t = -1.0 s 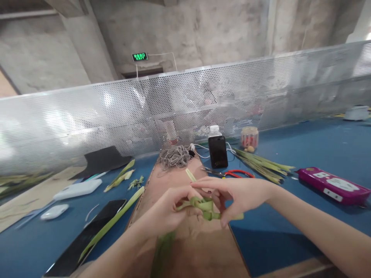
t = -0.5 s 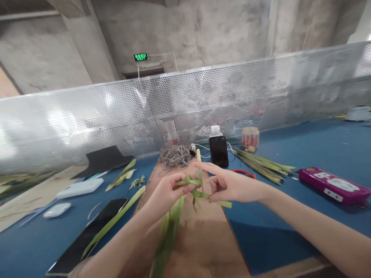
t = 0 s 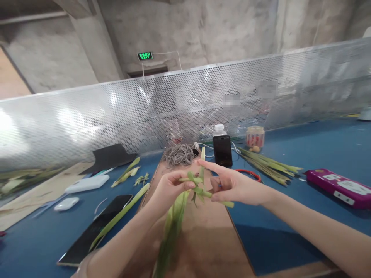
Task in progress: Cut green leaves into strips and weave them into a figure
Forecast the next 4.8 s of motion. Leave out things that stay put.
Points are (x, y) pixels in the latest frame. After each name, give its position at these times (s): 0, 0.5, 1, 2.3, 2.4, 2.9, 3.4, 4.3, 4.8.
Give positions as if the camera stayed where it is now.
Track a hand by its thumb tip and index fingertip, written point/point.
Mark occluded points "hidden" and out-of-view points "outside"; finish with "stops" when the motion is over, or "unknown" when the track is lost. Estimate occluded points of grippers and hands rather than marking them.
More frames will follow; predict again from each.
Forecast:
woven green leaf figure: (198, 186) (198, 185) (200, 183) (200, 182) (200, 182) (197, 177) (203, 182) (201, 176) (199, 181)
left hand: (196, 183)/(193, 185) (197, 182)/(194, 185) (195, 179)/(193, 183) (198, 188)/(202, 190) (199, 186)/(203, 188) (198, 178)/(195, 182) (199, 182)/(198, 189) (183, 169)/(186, 176) (190, 176)/(193, 182)
right hand: (212, 200)/(199, 161) (207, 199)/(195, 164) (206, 194)/(197, 164) (211, 192)/(202, 157) (209, 194)/(202, 157) (209, 192)/(205, 155) (206, 193)/(195, 169) (210, 187)/(200, 159) (213, 168)/(209, 152)

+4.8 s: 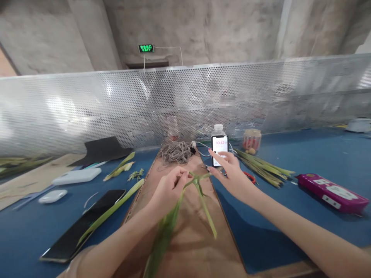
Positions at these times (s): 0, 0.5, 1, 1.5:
left hand: (188, 174)/(190, 179) (188, 175)/(190, 170) (191, 177)/(190, 181) (199, 181)/(199, 190)
right hand: (211, 167)/(209, 151) (205, 181)/(205, 189) (206, 179)/(207, 187) (207, 184)/(206, 186)

